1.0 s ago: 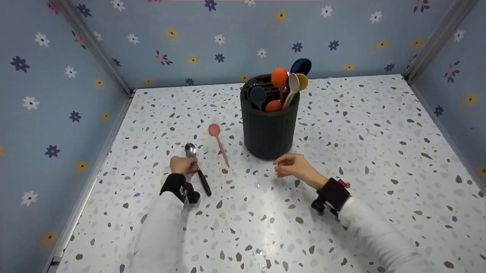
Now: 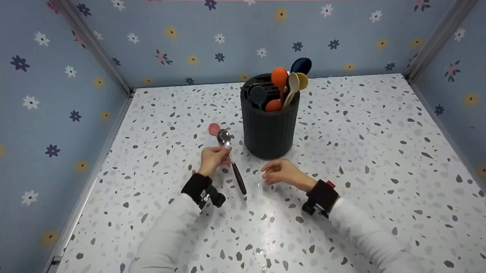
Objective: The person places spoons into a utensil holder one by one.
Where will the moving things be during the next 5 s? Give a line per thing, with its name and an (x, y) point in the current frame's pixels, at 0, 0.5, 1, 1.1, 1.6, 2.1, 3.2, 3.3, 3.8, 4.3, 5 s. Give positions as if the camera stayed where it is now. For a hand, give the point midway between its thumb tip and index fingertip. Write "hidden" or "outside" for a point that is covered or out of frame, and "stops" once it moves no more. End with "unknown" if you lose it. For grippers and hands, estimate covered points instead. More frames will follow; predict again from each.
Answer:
metal spoon with dark handle: (232, 162) (245, 160) (250, 154) (250, 152) (253, 130) (251, 94) (249, 82) (246, 92) stops
left hand: (225, 146) (236, 144) (242, 136) (243, 133) (245, 109) (242, 74) (237, 67) (229, 72) (216, 99) (214, 120) (215, 134)
right hand: (258, 170) (248, 174) (248, 168) (248, 165) (251, 144) (251, 112) (253, 91) (254, 94) (256, 117) (259, 136) (263, 152)

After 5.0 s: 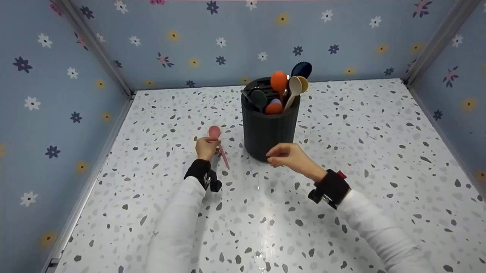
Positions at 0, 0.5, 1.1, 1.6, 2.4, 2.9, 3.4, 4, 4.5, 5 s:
pink plastic spoon: (220, 146) (220, 147) (221, 148) (226, 157) (242, 159) (248, 160) (249, 158) (247, 148) (248, 132) (250, 105)
left hand: (215, 137) (216, 147) (219, 150) (223, 158) (240, 160) (247, 162) (249, 160) (247, 145) (249, 126) (249, 104)
right hand: (263, 154) (267, 161) (268, 164) (266, 171) (260, 174) (256, 174) (256, 173) (257, 163) (260, 146) (262, 125)

